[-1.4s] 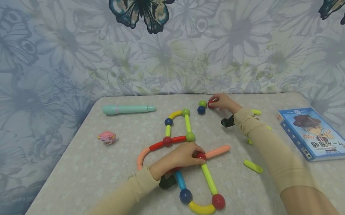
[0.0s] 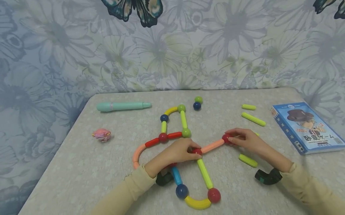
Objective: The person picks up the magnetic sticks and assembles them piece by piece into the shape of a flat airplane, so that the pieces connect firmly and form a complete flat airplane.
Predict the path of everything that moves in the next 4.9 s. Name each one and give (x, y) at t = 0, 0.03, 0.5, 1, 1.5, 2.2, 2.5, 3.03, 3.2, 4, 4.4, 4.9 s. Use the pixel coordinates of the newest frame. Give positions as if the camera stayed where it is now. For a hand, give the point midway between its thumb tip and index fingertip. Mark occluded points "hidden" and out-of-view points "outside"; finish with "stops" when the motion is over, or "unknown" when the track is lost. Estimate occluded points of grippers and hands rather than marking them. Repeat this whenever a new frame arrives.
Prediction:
red magnetic ball: (227, 139) (227, 139) (223, 135) (220, 134) stops
long lime green magnetic stick: (253, 119) (253, 119) (253, 119) (253, 118) (221, 114) (208, 125) (205, 130) (204, 133) stops
short lime green magnetic stick: (249, 161) (249, 161) (249, 161) (249, 161) (249, 161) (249, 161) (249, 161) (249, 161) (249, 161) (248, 162) (240, 138) (231, 132)
left hand: (196, 153) (197, 153) (196, 153) (194, 151) (180, 132) (182, 133) stops
right hand: (222, 135) (222, 135) (220, 132) (249, 118) (217, 116) (205, 127) (202, 131) (200, 132) (199, 132) (243, 164) (236, 141) (230, 134)

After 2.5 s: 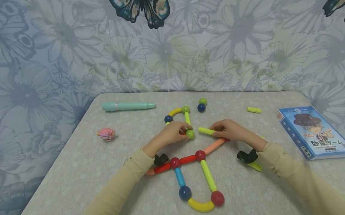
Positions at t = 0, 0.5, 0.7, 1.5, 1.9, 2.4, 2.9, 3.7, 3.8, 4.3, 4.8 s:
short lime green magnetic stick: (253, 165) (253, 165) (253, 165) (253, 165) (246, 140) (237, 134) (241, 139) stops
dark blue magnetic ball: (202, 108) (202, 108) (202, 108) (202, 108) (202, 108) (202, 108) (202, 108) (197, 112) (198, 114) (235, 119) (254, 145)
right hand: (207, 132) (204, 134) (203, 134) (247, 167) (240, 143) (234, 136) (219, 108) (193, 112) (194, 113) (230, 118) (250, 140)

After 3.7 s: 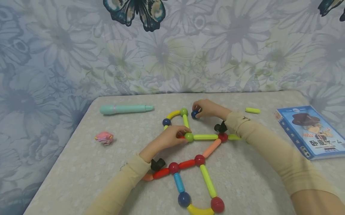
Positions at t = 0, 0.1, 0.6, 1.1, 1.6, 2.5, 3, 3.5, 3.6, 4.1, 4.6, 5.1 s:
red magnetic ball: (223, 137) (223, 137) (223, 137) (223, 137) (223, 137) (223, 143) stops
dark blue magnetic ball: (195, 114) (196, 116) (233, 121) (253, 147) (249, 144) stops
short lime green magnetic stick: (255, 138) (255, 138) (255, 138) (255, 138) (255, 138) (255, 138) (255, 138) (255, 138) (255, 138) (247, 131) (231, 135) (229, 135)
multicolored magnetic airplane assembly: (183, 156) (183, 157) (183, 158) (182, 160) (181, 162) stops
left hand: (185, 137) (185, 137) (185, 139) (184, 140) (186, 140) (220, 143) (220, 143) (219, 143) stops
right hand: (191, 114) (192, 115) (228, 119) (249, 142) (244, 141) (244, 142) (243, 142) (252, 130) (251, 131) (243, 131) (228, 131) (226, 131)

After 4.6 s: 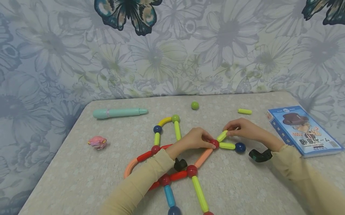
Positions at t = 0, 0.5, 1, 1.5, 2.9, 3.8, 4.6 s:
green magnetic ball: (195, 106) (195, 106) (195, 106) (195, 106) (230, 129) stops
short lime green magnetic stick: (245, 112) (245, 112) (245, 112) (245, 112) (245, 112) (245, 111) (242, 128)
right hand: (221, 133) (219, 132) (220, 119) (192, 100) (225, 127) (239, 109) (238, 126)

